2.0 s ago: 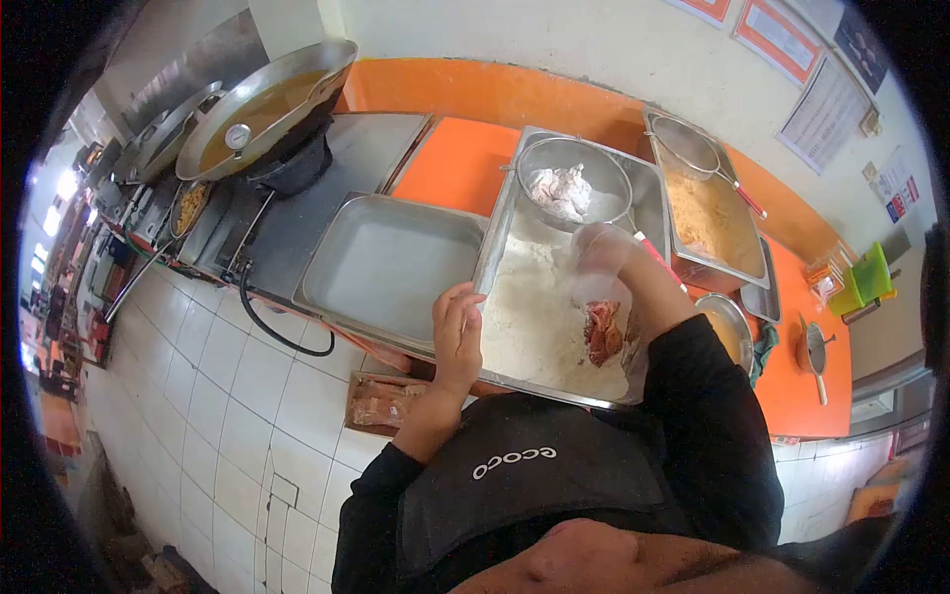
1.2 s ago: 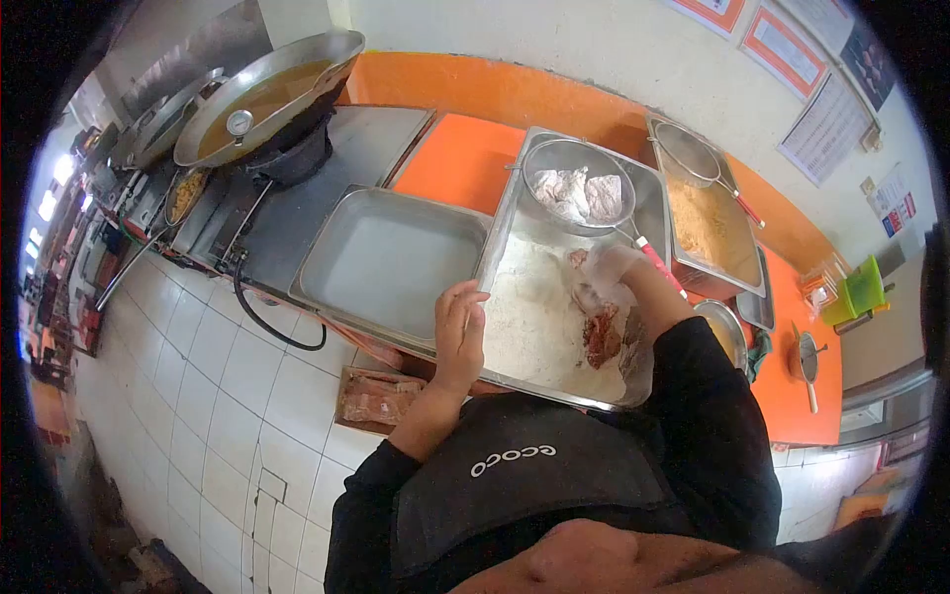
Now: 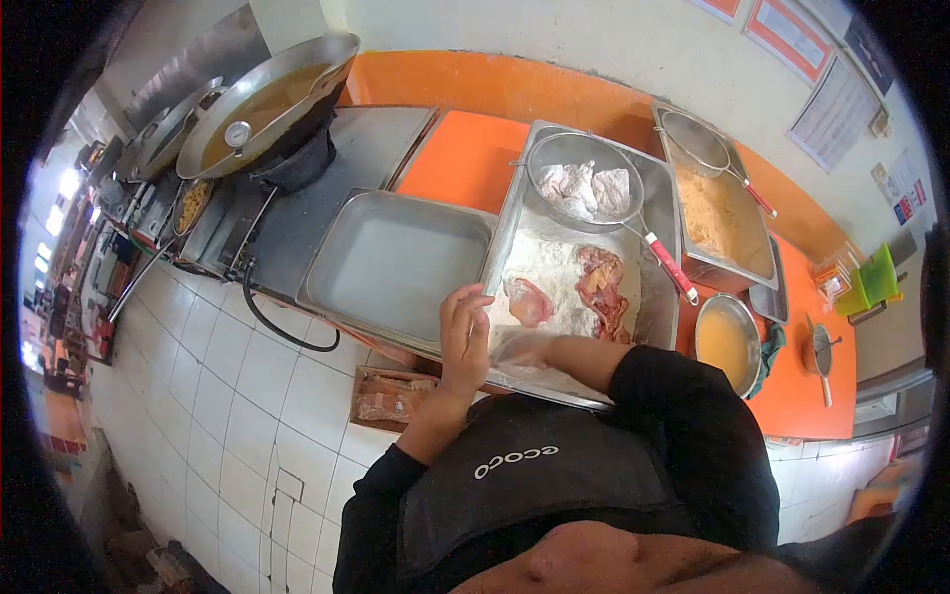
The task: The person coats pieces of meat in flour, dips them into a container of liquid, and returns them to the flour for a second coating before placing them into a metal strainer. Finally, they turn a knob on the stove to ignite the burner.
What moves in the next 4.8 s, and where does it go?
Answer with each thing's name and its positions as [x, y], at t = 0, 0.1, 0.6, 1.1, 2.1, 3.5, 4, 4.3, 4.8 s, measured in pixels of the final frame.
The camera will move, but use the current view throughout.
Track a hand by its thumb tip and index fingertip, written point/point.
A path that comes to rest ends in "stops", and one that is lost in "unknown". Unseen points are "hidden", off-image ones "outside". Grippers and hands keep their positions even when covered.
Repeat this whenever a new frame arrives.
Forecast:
small pink chicken piece: [527, 301] [527, 301] [522, 299] [525, 296] [531, 262] [514, 260] [511, 263] [513, 284] [521, 285]
right hand: [499, 360]/[493, 347] [522, 349]/[504, 339] [520, 316]/[523, 311] [533, 313]/[521, 290] [550, 281]/[543, 267] [517, 287]/[523, 276] [522, 287]/[520, 273] [511, 359]/[500, 353] [542, 284]/[530, 268]

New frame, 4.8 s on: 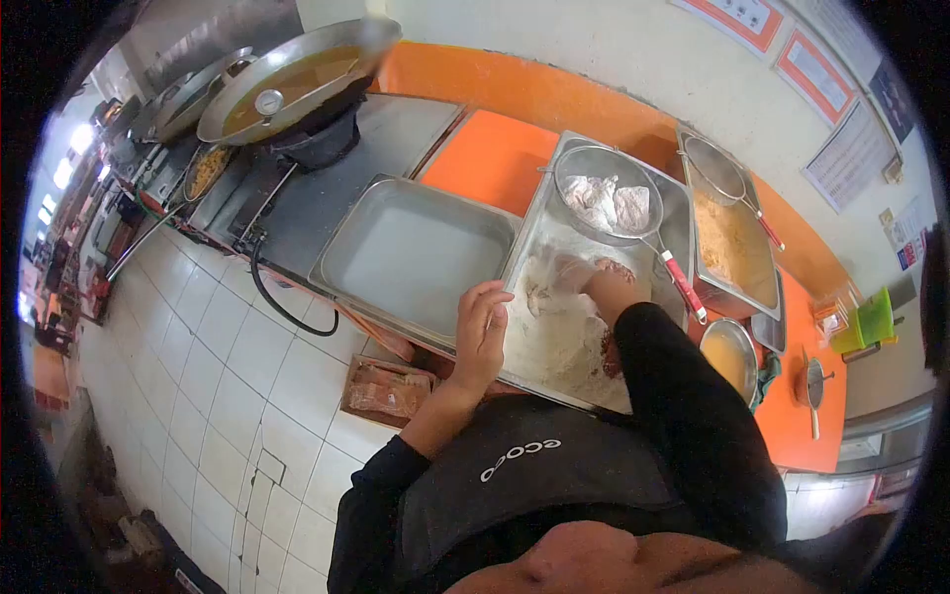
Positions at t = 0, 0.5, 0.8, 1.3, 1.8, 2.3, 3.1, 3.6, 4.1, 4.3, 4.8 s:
small pink chicken piece: [540, 288] [564, 260] [549, 322] [549, 322] [548, 308] [594, 283] [604, 202] stops
large red chicken piece: [613, 297] [613, 297] [613, 297] [613, 297] hidden hidden [613, 316] [615, 306] [544, 329] stops
right hand: [555, 291]/[544, 273] [560, 264]/[563, 252] [536, 349]/[525, 344] [549, 386]/[536, 377] [552, 328]/[541, 314] [601, 303]/[606, 287] [606, 288]/[620, 280] [601, 296]/[604, 289] [587, 295]/[588, 283] [552, 268]/[556, 264] [531, 261]/[539, 254]

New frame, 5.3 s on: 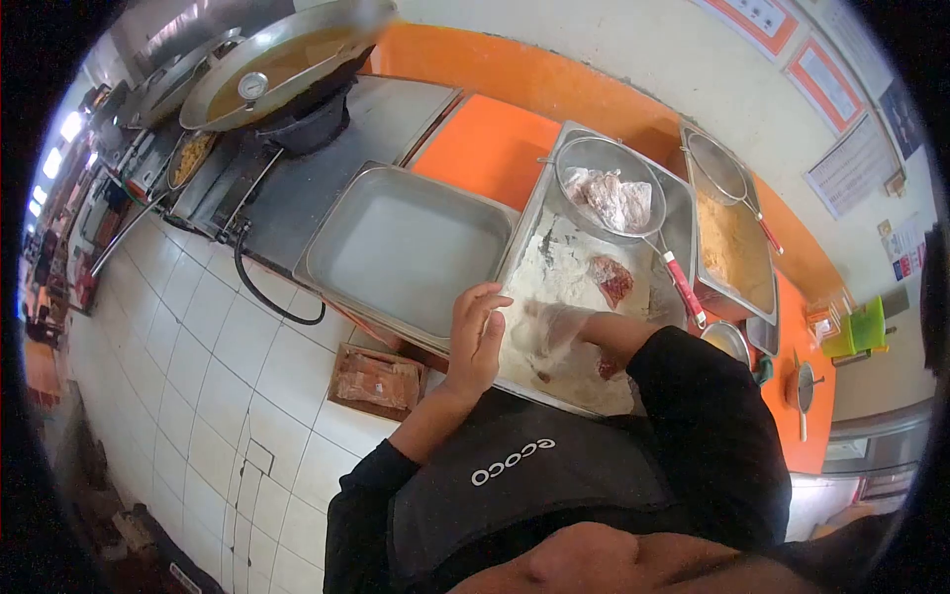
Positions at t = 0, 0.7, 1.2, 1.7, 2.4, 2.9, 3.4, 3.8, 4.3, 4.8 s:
large red chicken piece: [540, 349] [531, 326] [542, 288] [545, 281] [536, 283] [544, 306] [540, 296] [546, 301] [557, 300] [543, 290]
right hand: [540, 350]/[530, 327] [536, 349]/[536, 340] [550, 313]/[558, 288] [546, 306]/[547, 294] [546, 292]/[544, 272] [563, 376]/[544, 372] [539, 319]/[528, 296] [554, 300]/[570, 286] [564, 326]/[575, 314] [544, 294]/[542, 279]

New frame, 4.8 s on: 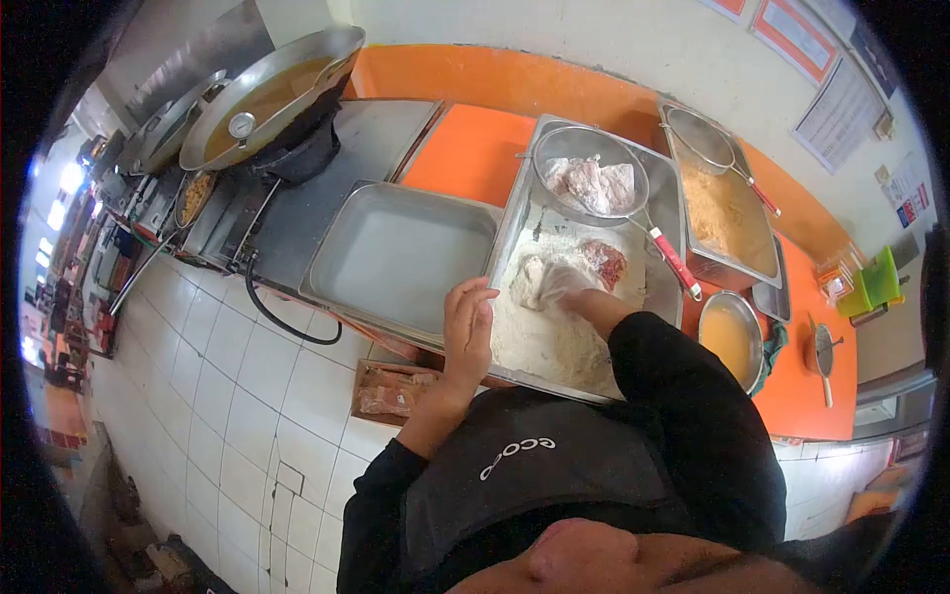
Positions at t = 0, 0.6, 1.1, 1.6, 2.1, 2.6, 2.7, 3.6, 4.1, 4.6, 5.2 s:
large red chicken piece: [534, 281] [549, 250] [529, 295] [548, 272] [550, 279] [532, 276] [537, 274] [629, 181] [532, 307] [537, 291] [607, 175]
right hand: [542, 286]/[539, 273] [554, 270]/[557, 260] [537, 299]/[539, 287] [547, 283]/[550, 270] [515, 348]/[512, 340] [555, 284]/[555, 271] [562, 273]/[563, 263] [629, 196]/[631, 188] [509, 350]/[522, 342] [529, 302]/[534, 296] [606, 193]/[621, 198]

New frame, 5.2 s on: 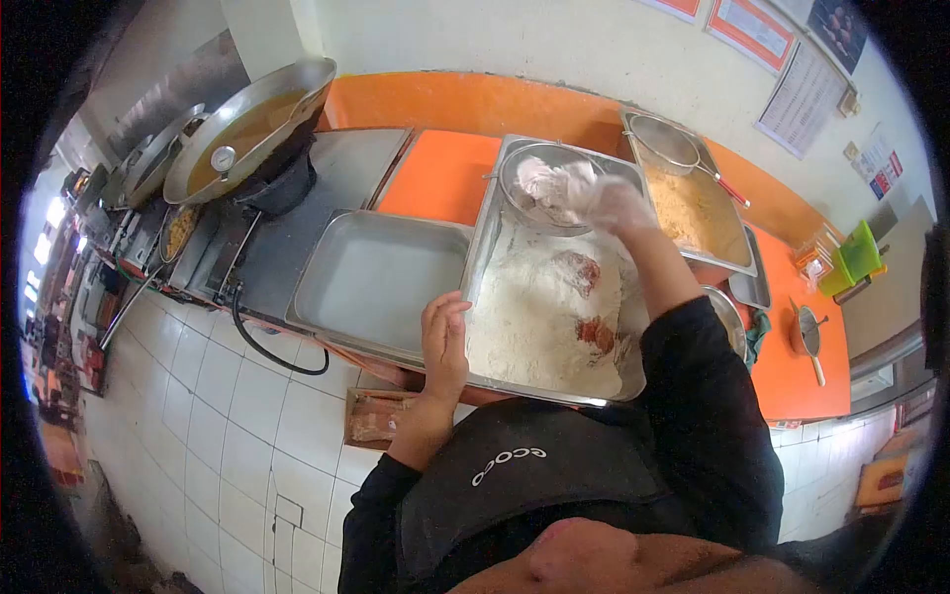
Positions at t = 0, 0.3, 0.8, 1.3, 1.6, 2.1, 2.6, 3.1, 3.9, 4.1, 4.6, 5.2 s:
dark red chicken piece: [595, 333] [570, 329] [517, 318] [517, 318] [509, 306] [522, 302] [529, 296] [527, 273] [545, 326] [544, 329] [549, 313] [555, 285]
left hand: [455, 314]/[468, 307] [459, 316]/[470, 309] [460, 317]/[471, 309] [468, 319]/[468, 311] [474, 318]/[476, 310] [467, 318]/[472, 309] [466, 318]/[474, 310] stops
right hand: [571, 202]/[587, 206] [547, 339]/[549, 334] [543, 331]/[532, 320] [527, 362]/[509, 344] [514, 333]/[503, 307] [523, 318]/[519, 300] [490, 389]/[478, 374] [514, 296]/[516, 290] [526, 289]/[532, 268] [534, 308]/[528, 291] [533, 317]/[541, 294] [553, 256]/[560, 248]

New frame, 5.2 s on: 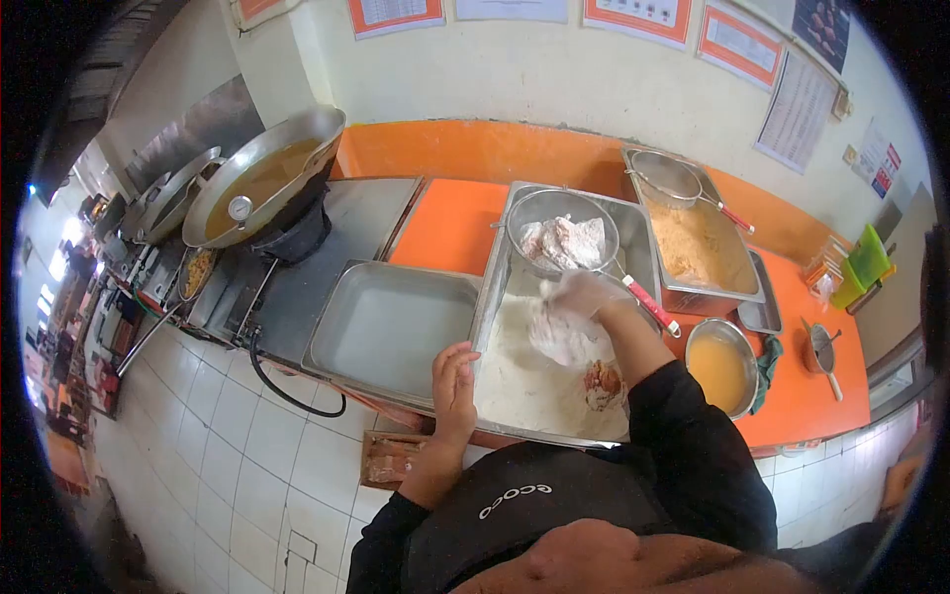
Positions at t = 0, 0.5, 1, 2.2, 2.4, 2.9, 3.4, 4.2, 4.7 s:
dark red chicken piece: [563, 330] [578, 221] stops
rounded red chicken piece: [587, 310] [590, 307] [511, 360] [518, 323] [517, 324] [512, 318] [524, 332] [515, 319] [521, 347]
left hand: [466, 366]/[476, 357] [478, 367]/[483, 358] [485, 377]/[493, 368] [479, 377]/[491, 368] [479, 376]/[490, 366] [480, 376]/[492, 366] [467, 371]/[486, 365] [465, 367]/[479, 361] [463, 367]/[479, 361]
right hand: [559, 302]/[566, 294] [571, 321]/[580, 316] [571, 319]/[575, 311] [527, 339]/[532, 330] [523, 345]/[529, 334] [523, 327]/[531, 328] [513, 397]/[506, 378] [526, 322]/[527, 307] [533, 362]/[543, 347]

